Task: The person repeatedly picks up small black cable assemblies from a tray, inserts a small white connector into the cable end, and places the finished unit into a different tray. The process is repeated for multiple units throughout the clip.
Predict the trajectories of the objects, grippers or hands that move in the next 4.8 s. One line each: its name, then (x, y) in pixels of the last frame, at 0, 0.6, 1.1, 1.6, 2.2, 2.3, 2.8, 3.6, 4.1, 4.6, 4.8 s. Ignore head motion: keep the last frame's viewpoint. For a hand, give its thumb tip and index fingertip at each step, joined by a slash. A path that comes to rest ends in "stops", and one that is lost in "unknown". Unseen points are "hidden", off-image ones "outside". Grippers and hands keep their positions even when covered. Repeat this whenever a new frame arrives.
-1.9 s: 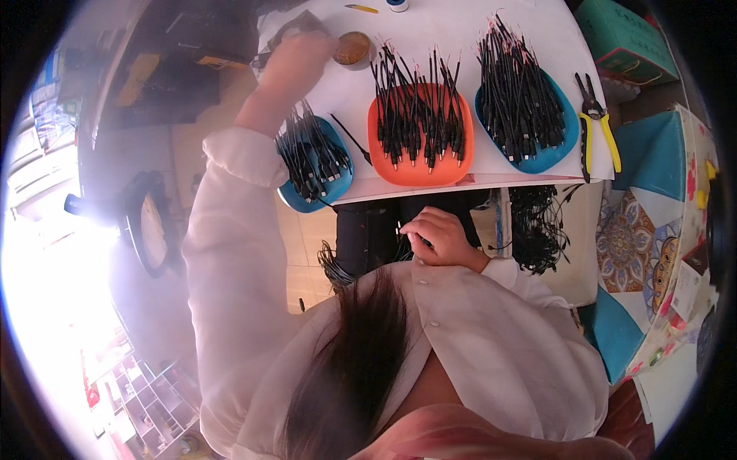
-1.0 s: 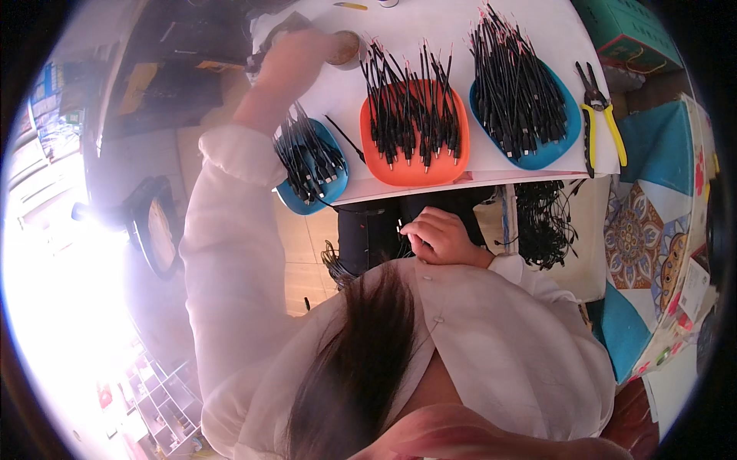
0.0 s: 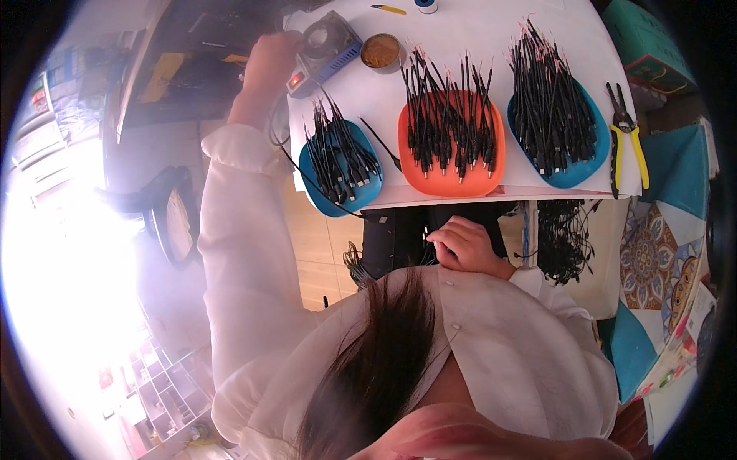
black multi-head cable assembly: (295, 166) (276, 188) (507, 451) (618, 238) (591, 226) (591, 226) (591, 226) (591, 226) hidden hidden hidden
short black cable with white-tipped wires: hidden hidden hidden hidden hidden hidden (335, 125) (414, 169) (387, 218) (322, 306) (325, 329)
short black cable with red wire: hidden hidden hidden hidden hidden hidden (484, 98) (428, 230) (391, 217) (324, 306) (325, 328)
short black cable with silver plug: hidden hidden hidden hidden hidden hidden hidden hidden (566, 79) (580, 68) (544, 134)
left hand: (299, 44)/(299, 40) (265, 68)/(265, 54) unknown
right hand: (437, 244)/(435, 238) (442, 245)/(439, 242) (491, 416)/(506, 382) (605, 237)/(597, 244) (500, 237)/(508, 241) (487, 239)/(498, 240) (473, 120)/(492, 126) (434, 233)/(445, 230) (563, 78)/(574, 78) (581, 63)/(589, 68) (543, 126)/(547, 106)

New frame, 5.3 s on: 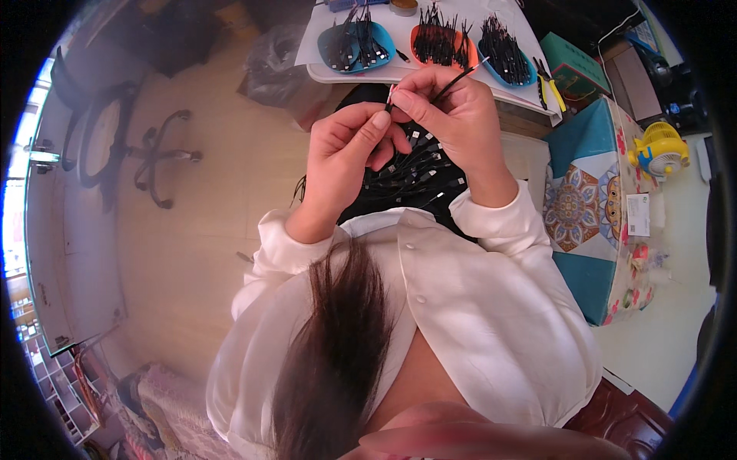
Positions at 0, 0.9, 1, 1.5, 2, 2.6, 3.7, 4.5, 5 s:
short black cable with white-tipped wires: (388, 106) (378, 130) (385, 133) (337, 102) (371, 107) (386, 119) (269, 191) (286, 158) (318, 133)
short black cable with red wire: (390, 105) (380, 129) (387, 132) (339, 102) (374, 107) (388, 120) (276, 190) (289, 159) (321, 133)
short black cable with silver plug: (451, 83) (438, 89) (430, 91) (397, 103) (381, 111) (391, 121) (272, 197) (292, 163) (322, 135)
long black USB cable: hidden hidden hidden hidden hidden hidden hidden (302, 143) (358, 133)
left hand: (382, 114)/(401, 113) (369, 131)/(381, 130) (378, 141)/(390, 132) (336, 106)/(351, 97) (370, 112)/(377, 99) (381, 122)/(396, 122) (247, 148)/(261, 140) (260, 127)/(275, 120) (320, 141)/(330, 132)
right hand: (398, 97)/(397, 95) (397, 118)/(388, 115) (401, 119)/(396, 119) (397, 127)/(383, 126) (388, 139)/(384, 122) (404, 116)/(399, 111) (345, 153)/(348, 144) (349, 192)/(355, 189) (377, 124)/(369, 119)

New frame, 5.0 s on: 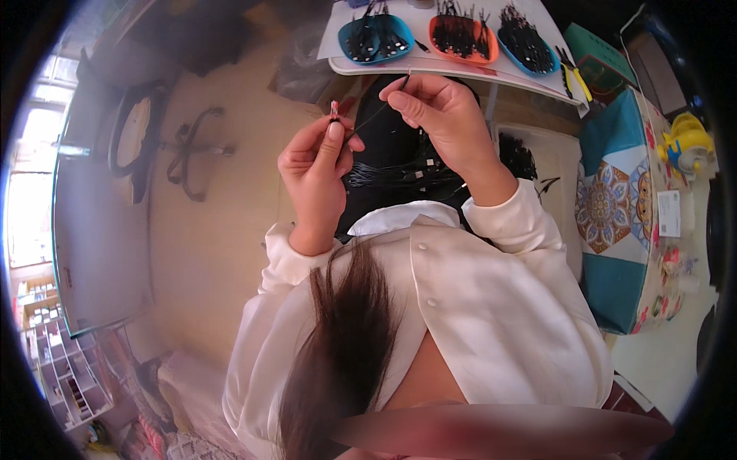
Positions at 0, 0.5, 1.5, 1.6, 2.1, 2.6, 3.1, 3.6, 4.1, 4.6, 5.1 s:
short black cable with white-tipped wires: (334, 117) (374, 113) (387, 113) (387, 114) (392, 117) (396, 119) (390, 118) (402, 125) (415, 142) stops
short black cable with red wire: (336, 117) (377, 113) (390, 114) (390, 114) (395, 117) (399, 119) (393, 118) (405, 125) (418, 143) stops
short black cable with silver plug: (337, 120) (379, 115) (392, 115) (392, 116) (397, 118) (401, 120) (395, 119) (407, 126) (420, 144) stops
long black USB cable: (373, 116) (395, 114) (397, 115) (397, 116) (400, 118) (405, 120) (401, 120) (409, 128) (422, 146) stops
left hand: (335, 125)/(346, 116) (377, 122)/(380, 107) (386, 119)/(399, 117) (384, 120)/(397, 118) (391, 124)/(400, 119) (395, 126)/(406, 124) (388, 124)/(401, 124) (398, 129)/(412, 134) (413, 149)/(426, 149) (418, 150)/(429, 149) (415, 152)/(420, 153)
right hand: (391, 107)/(383, 103) (408, 102)/(406, 95) (411, 111)/(406, 105) (414, 110)/(407, 104) (411, 111)/(409, 105) (419, 111)/(413, 104) (416, 121)/(410, 109) (434, 111)/(431, 86) (434, 133)/(423, 130) (425, 132)/(415, 138) (420, 135)/(440, 142)

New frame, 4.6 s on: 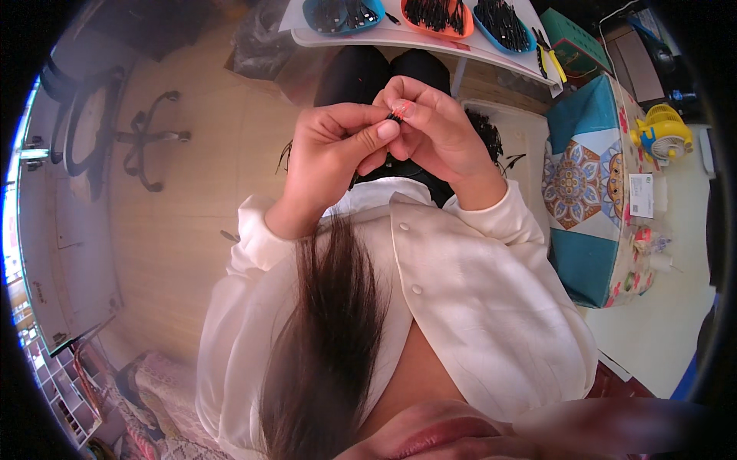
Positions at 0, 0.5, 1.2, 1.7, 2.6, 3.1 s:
short black cable with white-tipped wires: (393, 116) (387, 118) (390, 133) (399, 142) (400, 135) (389, 144)
short black cable with red wire: (396, 117) (389, 118) (393, 134) (401, 143) (401, 135) (391, 144)
short black cable with silver plug: (398, 118) (392, 119) (394, 136) (401, 145) (402, 136) (392, 146)
long black USB cable: (400, 121) (393, 121) (394, 138) (402, 146) (402, 137) (393, 147)
left hand: (393, 123)/(403, 122) (388, 125)/(392, 126) (386, 137)/(389, 146) (395, 147)/(397, 153) (389, 146)/(393, 139) (384, 147)/(390, 152)
right hand: (402, 103)/(388, 110) (394, 106)/(414, 115) (429, 125)/(422, 94) (420, 145)/(421, 130) (416, 141)/(423, 127) (425, 150)/(422, 124)

